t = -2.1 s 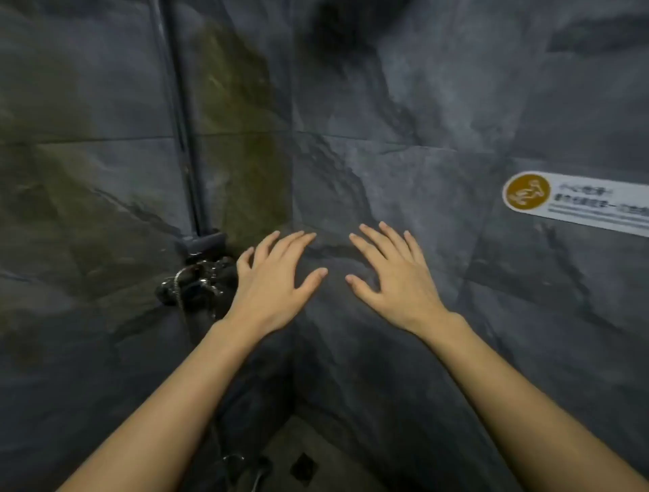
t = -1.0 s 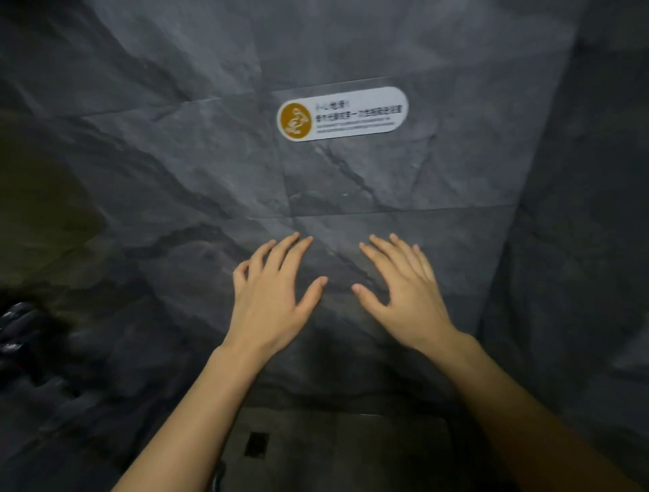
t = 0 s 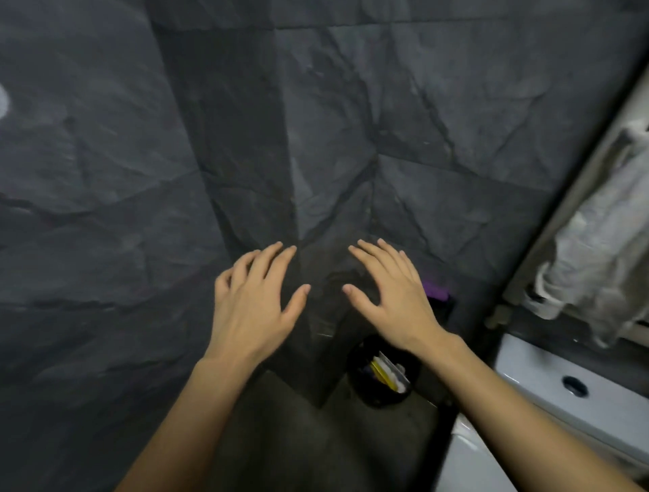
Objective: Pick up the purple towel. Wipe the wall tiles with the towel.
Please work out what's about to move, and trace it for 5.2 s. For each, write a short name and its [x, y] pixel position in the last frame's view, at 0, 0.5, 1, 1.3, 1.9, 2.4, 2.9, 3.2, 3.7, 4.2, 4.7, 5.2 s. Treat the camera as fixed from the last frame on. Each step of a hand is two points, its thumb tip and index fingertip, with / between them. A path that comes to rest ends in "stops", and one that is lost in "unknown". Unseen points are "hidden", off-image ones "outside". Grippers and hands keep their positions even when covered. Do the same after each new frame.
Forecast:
purple towel with black loop: [430, 290] [430, 290] [430, 290] [424, 288] [415, 279] [398, 230] [343, 210] [239, 226] outside hidden hidden hidden
left hand: [305, 286]/[290, 249] [382, 268]/[372, 248] [391, 270]/[383, 261] [387, 272]/[380, 266] [372, 255]/[365, 250] [355, 226]/[344, 215] [278, 225]/[264, 204] [142, 258]/[121, 226] outside unknown
right hand: [347, 283]/[350, 244] [413, 276]/[416, 262] [410, 278]/[412, 271] [403, 286]/[407, 278] [397, 269]/[401, 273] [378, 220]/[381, 224] [315, 201]/[317, 203] [204, 213]/[207, 217] outside unknown

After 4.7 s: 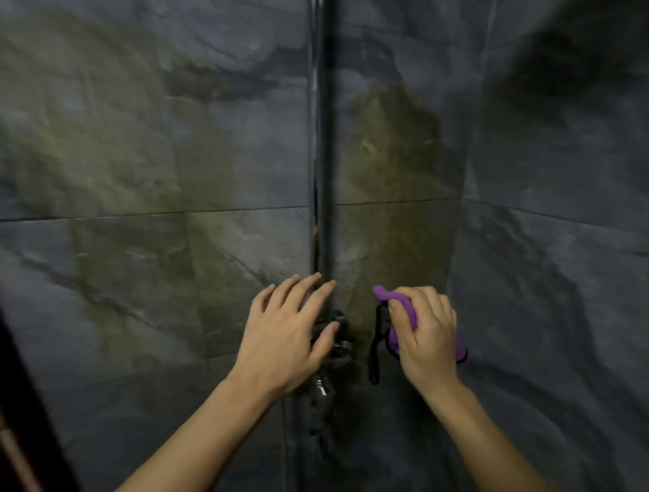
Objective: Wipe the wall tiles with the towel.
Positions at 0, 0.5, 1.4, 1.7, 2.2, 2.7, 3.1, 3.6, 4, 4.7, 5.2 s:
purple towel with black loop: [419, 327] [245, 270] [49, 10] [31, 8] [25, 4] [94, 49] [87, 66] [230, 45] [231, 117] [227, 134] [149, 153]
left hand: [332, 324]/[327, 286] [144, 297]/[145, 260] outside outside outside outside outside [66, 85]/[54, 37] [107, 80]/[101, 36] [50, 124]/[39, 72] outside
right hand: [399, 298]/[392, 294] [220, 248]/[225, 248] outside outside outside [58, 76]/[43, 38] [45, 92]/[23, 51] [191, 41]/[199, 7] [200, 138]/[191, 103] [198, 151]/[190, 117] [113, 172]/[100, 136]

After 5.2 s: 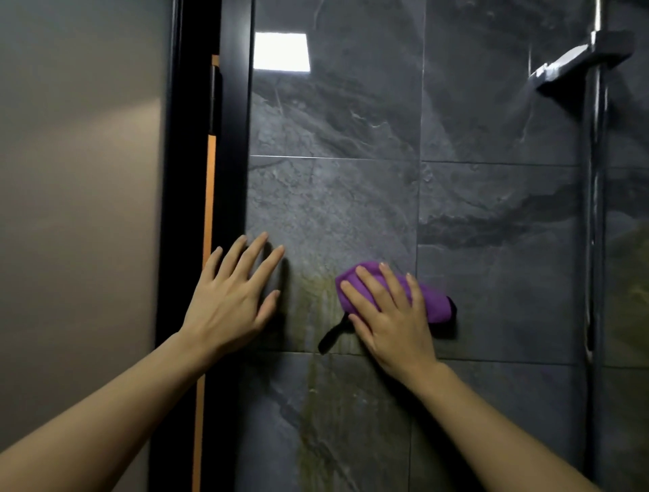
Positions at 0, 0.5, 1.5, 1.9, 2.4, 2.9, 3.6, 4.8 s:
purple towel with black loop: [391, 296] [328, 280] [356, 330] [340, 340] [302, 344] [315, 327] [423, 315] [472, 338]
left hand: [274, 293]/[273, 251] [234, 308]/[240, 261] [232, 349]/[243, 297] [245, 361]/[253, 309] [208, 373]/[219, 320] [199, 377]/[209, 324] [279, 355]/[286, 306] [386, 286]/[386, 243]
right hand: [355, 312]/[351, 279] [291, 298]/[286, 264] [323, 352]/[310, 322] [306, 360]/[298, 328] [268, 363]/[258, 332] [282, 347]/[270, 320] [385, 332]/[382, 296] [435, 358]/[427, 322]

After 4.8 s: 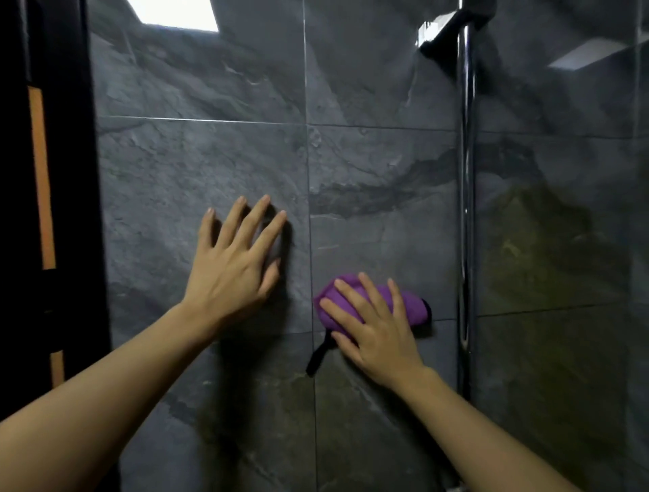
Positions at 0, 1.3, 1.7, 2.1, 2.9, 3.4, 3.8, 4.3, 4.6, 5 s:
purple towel with black loop: [369, 305] [397, 253] [416, 306] [358, 343] [206, 352] [208, 401] [220, 408] [260, 386] [245, 457] [327, 363]
left hand: [276, 262]/[277, 216] [298, 312]/[298, 261] [280, 334]/[280, 283] [231, 358]/[234, 302] [93, 438]/[109, 370] [94, 456]/[110, 388] [113, 462]/[124, 392] [126, 474]/[135, 403] [132, 491]/[141, 416] [149, 481]/[153, 409]
right hand: [336, 330]/[327, 295] [359, 260]/[364, 224] [382, 314]/[386, 281] [323, 356]/[323, 319] [163, 377]/[156, 338] [173, 428]/[158, 393] [182, 433]/[171, 394] [223, 394]/[226, 355] [219, 489]/[197, 454] [296, 367]/[297, 333]

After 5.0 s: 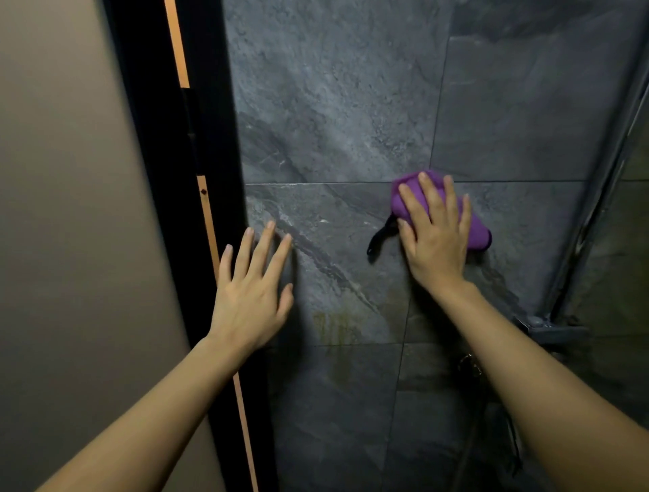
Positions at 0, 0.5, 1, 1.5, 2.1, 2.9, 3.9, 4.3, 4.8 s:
purple towel with black loop: [438, 213] [376, 317] [337, 319] [363, 321] [387, 353] [438, 234] [450, 242] [470, 303] [452, 328]
left hand: [286, 288]/[281, 238] [285, 334]/[284, 285] [268, 350]/[266, 300] [277, 370]/[274, 320] [296, 384]/[293, 332] [347, 300]/[345, 246] [372, 292]/[370, 239] [374, 305]/[374, 253] [382, 312]/[382, 260]
right hand: [403, 217]/[408, 184] [360, 333]/[344, 305] [321, 334]/[301, 312] [346, 330]/[332, 305] [379, 363]/[353, 339] [426, 253]/[399, 225] [410, 261]/[413, 226] [441, 322]/[449, 279] [421, 333]/[438, 299]

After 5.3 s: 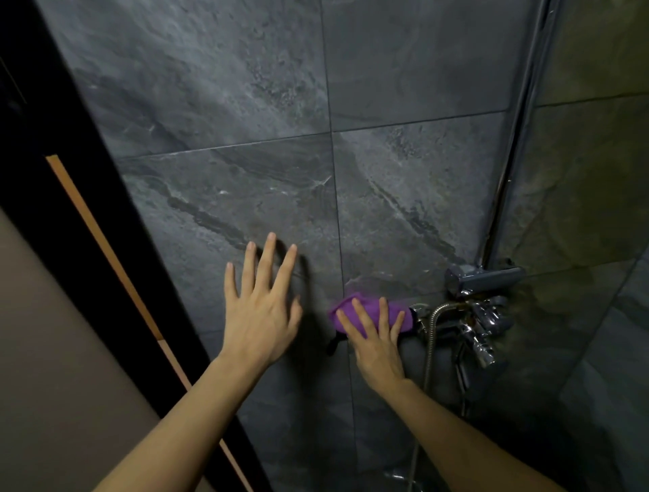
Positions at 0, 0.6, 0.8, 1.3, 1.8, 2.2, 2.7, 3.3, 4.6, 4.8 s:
purple towel with black loop: [371, 317] [359, 284] [345, 295] [298, 134] [272, 162] outside [135, 4] [217, 206] [420, 197] [457, 190]
left hand: [296, 302]/[288, 250] [259, 313]/[248, 259] [254, 314]/[243, 258] [201, 262]/[185, 204] [153, 190]/[127, 116] [65, 73]/outside outside [77, 154]/[66, 81] [402, 134]/[393, 65] [434, 92]/[422, 23]
right hand: [358, 350]/[341, 305] [355, 320]/[325, 275] [345, 323]/[309, 299] [292, 176]/[245, 127] [249, 206]/[223, 168] outside [103, 63]/[73, 14] [218, 240]/[170, 219] [417, 233]/[388, 199] [450, 223]/[427, 184]

